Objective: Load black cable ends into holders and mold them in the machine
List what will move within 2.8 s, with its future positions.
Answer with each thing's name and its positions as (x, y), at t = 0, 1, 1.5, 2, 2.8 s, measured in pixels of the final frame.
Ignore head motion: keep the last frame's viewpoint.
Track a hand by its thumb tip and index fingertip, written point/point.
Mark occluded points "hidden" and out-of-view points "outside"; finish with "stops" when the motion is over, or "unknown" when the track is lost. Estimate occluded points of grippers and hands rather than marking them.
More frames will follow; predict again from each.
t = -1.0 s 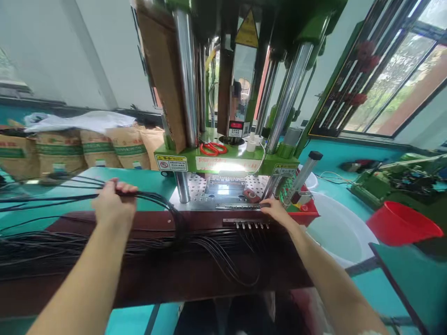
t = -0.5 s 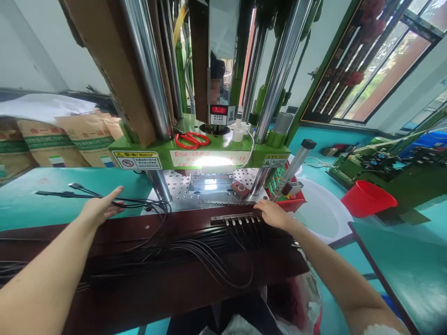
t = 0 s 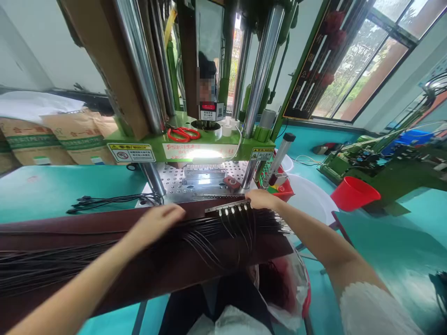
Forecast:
metal cable holder bar: (227, 206) (214, 170) hidden hidden (208, 171)
bunch of black cables: (223, 247) (224, 199) (218, 193) (219, 197) (216, 197)
left hand: (180, 213)/(179, 218) (228, 190)/(231, 192) (220, 179)/(222, 182) (208, 179)/(206, 178) (198, 172)/(197, 173)
right hand: (254, 203)/(248, 203) (220, 165)/(222, 165) unknown

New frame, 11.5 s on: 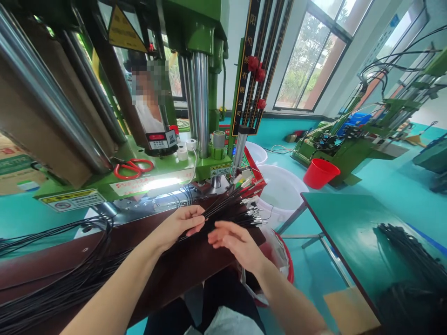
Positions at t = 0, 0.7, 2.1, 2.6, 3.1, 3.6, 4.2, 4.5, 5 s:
metal cable holder bar: hidden hidden hidden hidden (207, 194) (212, 215) (218, 211) stops
bunch of black cables: (199, 217) (197, 209) (216, 263) (217, 270) (192, 248) (195, 247) (212, 246) (212, 247) (195, 238)
left hand: (205, 217)/(200, 223) (201, 213)/(200, 211) (229, 253)/(229, 264) (233, 243)/(229, 258) (200, 228)/(198, 235) (209, 230)/(205, 238) (223, 234)/(220, 239) (222, 234)/(220, 238) (205, 222)/(208, 225)
right hand: (224, 238)/(217, 226) (233, 205)/(228, 205) (225, 221)/(207, 205) (204, 255)/(189, 236) (211, 200)/(206, 195) (223, 232)/(215, 220) (231, 223)/(224, 216) stops

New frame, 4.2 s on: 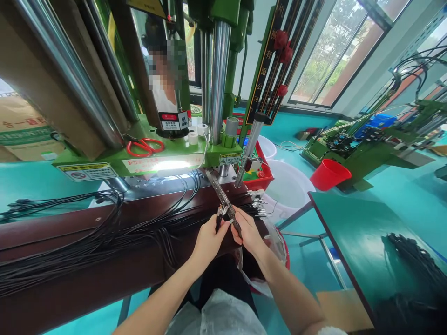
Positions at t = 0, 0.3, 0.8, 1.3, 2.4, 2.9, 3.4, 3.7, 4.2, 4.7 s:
metal cable holder bar: (223, 199) (223, 198) (224, 199) (223, 201) (218, 202) (215, 204) (220, 204) (217, 204) (212, 205) (211, 206)
bunch of black cables: (215, 233) (216, 233) (200, 222) (208, 231) (204, 230) (203, 230) (199, 234) (199, 234) (198, 238) (196, 245)
left hand: (227, 222)/(224, 226) (226, 222)/(224, 226) (211, 208)/(213, 212) (222, 220)/(218, 228) (220, 216)/(213, 228) (219, 215)/(212, 229) (209, 209)/(207, 214) (210, 212)/(208, 215) (198, 207)/(202, 212) (201, 207)/(199, 216)
right hand: (237, 212)/(229, 206) (236, 213)/(229, 205) (235, 213)/(230, 205) (234, 216)/(228, 206) (232, 218)/(225, 209) (229, 221)/(223, 211) (232, 217)/(226, 208) (230, 218)/(224, 209) (228, 220)/(222, 211) (227, 221)/(221, 212)

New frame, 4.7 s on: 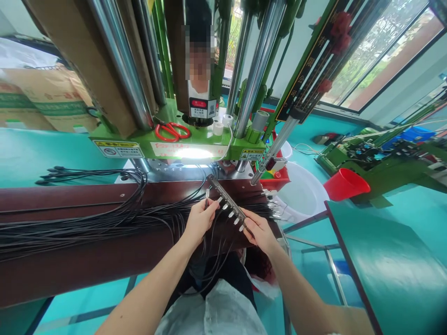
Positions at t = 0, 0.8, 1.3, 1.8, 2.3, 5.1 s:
metal cable holder bar: (228, 200) (225, 202) (226, 201) (223, 206) (240, 209) (243, 205)
bunch of black cables: (212, 237) (213, 241) (214, 240) (212, 243) (216, 241) (220, 226)
left hand: (220, 200)/(216, 208) (218, 202)/(212, 210) (215, 201)/(209, 221) (212, 202)/(198, 218) (217, 228)/(218, 226) (193, 188)/(193, 190)
right hand: (245, 218)/(237, 208) (242, 222)/(235, 210) (245, 218)/(237, 209) (244, 224)/(235, 212) (260, 234)/(251, 218) (236, 176)/(232, 173)

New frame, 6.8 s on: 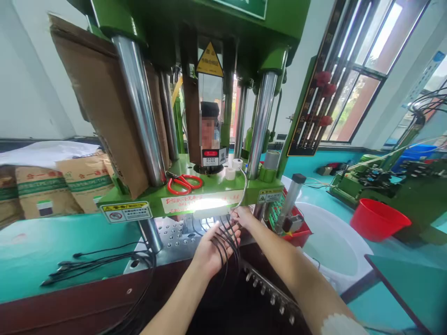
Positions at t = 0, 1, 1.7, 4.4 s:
metal cable holder bar: (215, 215) (225, 248) (223, 260) hidden
metal cable holder bar: (271, 287) (271, 287) (267, 287) (211, 212)
bunch of black cables: (225, 246) (11, 274) (109, 256) (109, 256)
bunch of black cables: (244, 310) (244, 310) (246, 324) (221, 245)
left hand: (221, 225)/(230, 222) (30, 246)/(62, 244) outside (195, 223)/(195, 216)
right hand: (230, 199)/(227, 203) (250, 244)/(251, 238) (310, 320)/(295, 311) (227, 216)/(224, 212)

